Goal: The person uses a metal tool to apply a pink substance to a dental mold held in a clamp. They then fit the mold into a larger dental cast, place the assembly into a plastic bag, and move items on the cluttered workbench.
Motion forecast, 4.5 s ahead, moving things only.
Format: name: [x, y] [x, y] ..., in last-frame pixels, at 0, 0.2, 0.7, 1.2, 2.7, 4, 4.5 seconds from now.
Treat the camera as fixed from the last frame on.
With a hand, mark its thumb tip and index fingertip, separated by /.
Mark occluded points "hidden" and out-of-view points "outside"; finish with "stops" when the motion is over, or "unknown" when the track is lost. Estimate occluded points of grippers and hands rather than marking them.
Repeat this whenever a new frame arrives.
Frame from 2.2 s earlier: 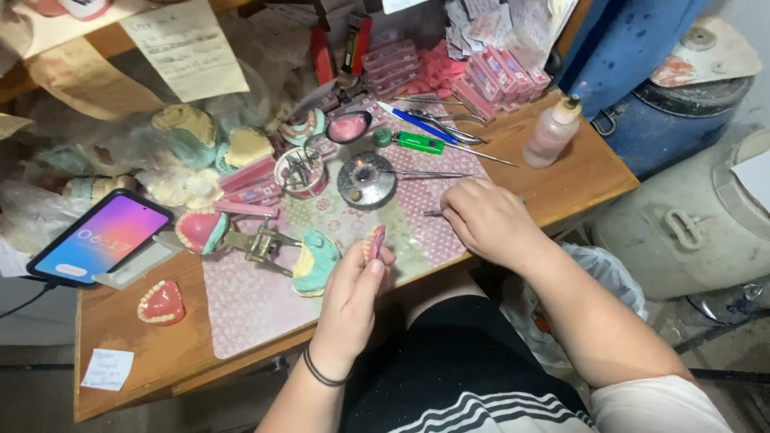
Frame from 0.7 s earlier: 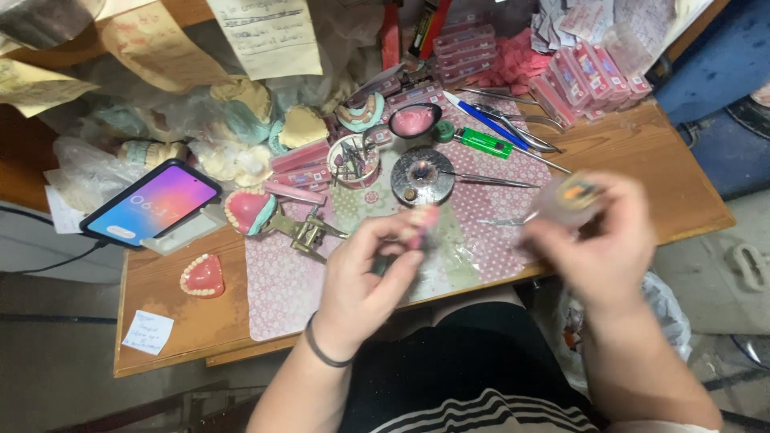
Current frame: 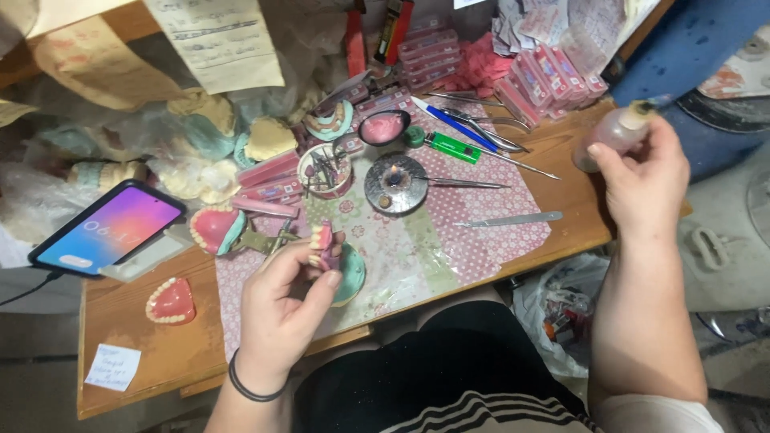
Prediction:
pink wax partial denture: [322, 247] [325, 241] [341, 215] [345, 220] [357, 224] stops
plastic alcohol torch bottle: [615, 135] [611, 131] [598, 141] stops
metal wax spatula: [464, 183] [464, 183] [450, 183] [420, 183] [448, 181] stops
left hand: [336, 273]/[334, 262] [334, 267]/[331, 252] [349, 242]/[348, 225] [347, 245]/[346, 228] [351, 255]/[359, 228] stops
right hand: [594, 145]/[634, 116] [598, 142]/[679, 103] [471, 186]/[469, 189] [419, 185]/[431, 170] [455, 171]/[444, 172] stops

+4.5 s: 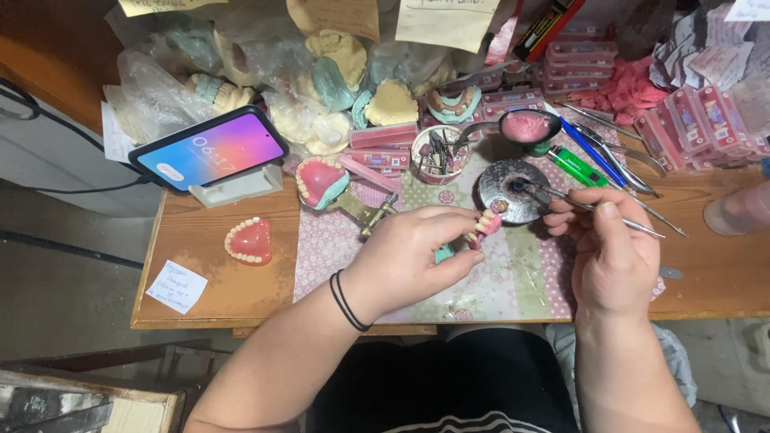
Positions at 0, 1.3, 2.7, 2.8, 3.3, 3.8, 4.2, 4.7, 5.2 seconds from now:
metal wax spatula: [596, 210] [564, 267] [577, 263] [578, 263] [575, 269] [569, 277] [555, 279] [565, 276] [566, 278]
left hand: [477, 255]/[479, 225] [480, 260]/[480, 229] [482, 261]/[487, 234] [483, 260]/[495, 235] [484, 264]/[488, 240] [486, 264]/[490, 233] [488, 265]/[485, 238] stops
right hand: [600, 202]/[578, 197] [587, 281]/[560, 263] [601, 275]/[574, 253] [602, 275]/[572, 252] [599, 287]/[577, 261] [590, 300]/[567, 274] [570, 302]/[551, 279] [586, 301]/[566, 276] [586, 304]/[567, 281]

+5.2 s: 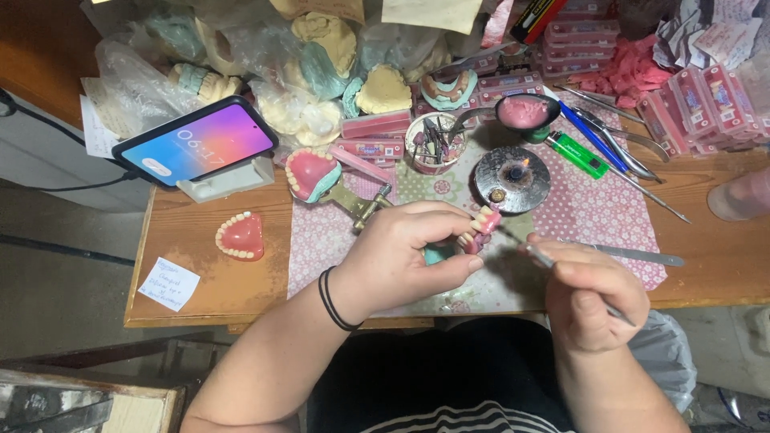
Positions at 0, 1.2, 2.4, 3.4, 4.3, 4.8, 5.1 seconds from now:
pink wax partial denture: [481, 226] [470, 231] [481, 236] [470, 241] [476, 241] stops
metal wax spatula: [559, 268] [585, 207] [584, 206] [560, 270] [563, 270] [570, 269] [574, 272]
right hand: [579, 294]/[560, 271] [581, 204]/[570, 188] [587, 203]/[573, 190] [582, 287]/[552, 270] [585, 283]/[554, 267] [584, 285]/[562, 268] [587, 287]/[566, 272]

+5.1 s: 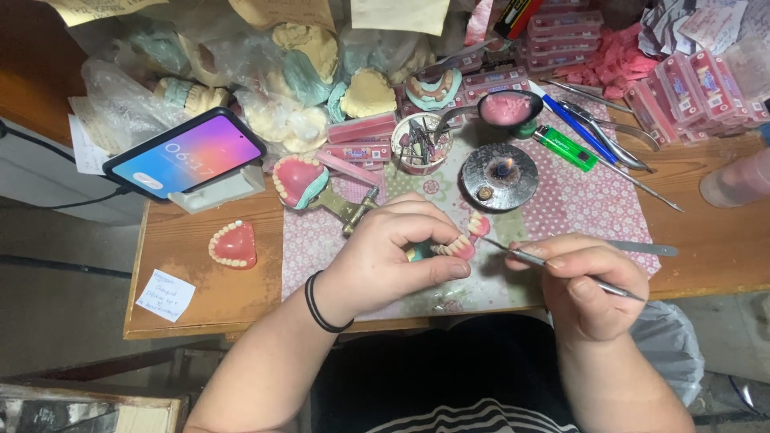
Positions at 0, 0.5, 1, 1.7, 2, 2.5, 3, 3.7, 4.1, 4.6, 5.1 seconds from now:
metal wax spatula: [559, 268] [558, 268] [564, 264] [560, 265] [559, 272] [587, 240] [575, 197] [574, 195] [573, 194] [576, 255] [560, 254]
left hand: [467, 270]/[464, 248] [469, 269]/[464, 250] [466, 265]/[460, 249] [466, 264]/[463, 252] [469, 264]/[468, 249] [469, 260]/[467, 247] [463, 260]/[469, 246] [455, 251]/[461, 242] [457, 254]/[465, 242] [453, 254]/[464, 240] [450, 254]/[463, 240]
right hand: [572, 282]/[552, 268] [565, 279]/[544, 268] [582, 277]/[557, 260] [580, 283]/[546, 262] [577, 291]/[548, 271] [593, 253]/[575, 233] [571, 192]/[559, 177] [586, 189]/[559, 174] [585, 189]/[558, 175] [608, 256]/[570, 249] [584, 259]/[559, 250]

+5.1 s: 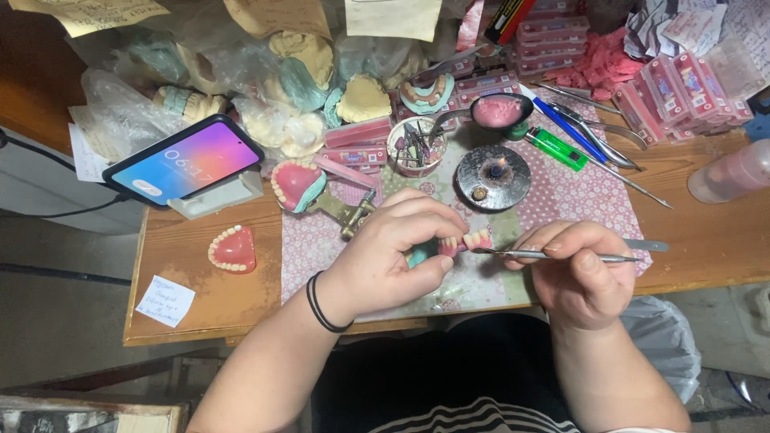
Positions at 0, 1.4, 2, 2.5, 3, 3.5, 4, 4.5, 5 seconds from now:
pink wax partial denture: [466, 243] [470, 248] [459, 217] [452, 219] [463, 232] [470, 234] [467, 237] [415, 198] [392, 181]
metal wax spatula: [555, 254] [565, 255] [579, 161] [583, 227] [524, 247] [535, 255] [547, 253] [592, 166] [544, 191]
left hand: [449, 256]/[461, 242] [451, 260]/[462, 249] [456, 248]/[455, 229] [444, 242]/[449, 227] [461, 252]/[464, 237] [461, 261]/[469, 236] [459, 265]/[460, 244] [425, 228]/[421, 205] [405, 211]/[397, 193]
right hand: [578, 258]/[554, 250] [597, 255]/[564, 253] [575, 158]/[557, 139] [585, 232]/[555, 211] [463, 263]/[492, 267] [488, 269]/[505, 282] [480, 266]/[522, 271] [586, 197]/[572, 192] [564, 203]/[560, 193]

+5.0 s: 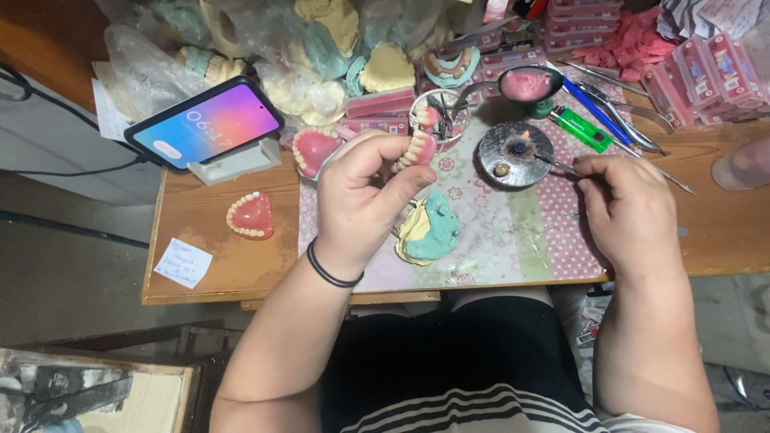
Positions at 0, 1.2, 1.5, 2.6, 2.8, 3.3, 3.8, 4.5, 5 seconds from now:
pink wax partial denture: [420, 141] [400, 196] [394, 198] [407, 239] [424, 253] [432, 253] stops
metal wax spatula: [565, 168] [581, 178] stops
left hand: [433, 171]/[424, 154] [411, 220]/[398, 206] [403, 217]/[395, 207] [420, 261]/[404, 249] [434, 276]/[422, 264] [437, 271]/[425, 264] [442, 271]/[428, 259] [436, 267]/[432, 261] [436, 268]/[434, 252]
right hand: [585, 181]/[582, 170] [487, 233]/[472, 203] [448, 262]/[450, 178] [467, 237]/[457, 218] [457, 242]/[455, 202] [456, 243]/[457, 207] [457, 243]/[442, 243] [463, 237]/[446, 239] [468, 235]/[444, 241]

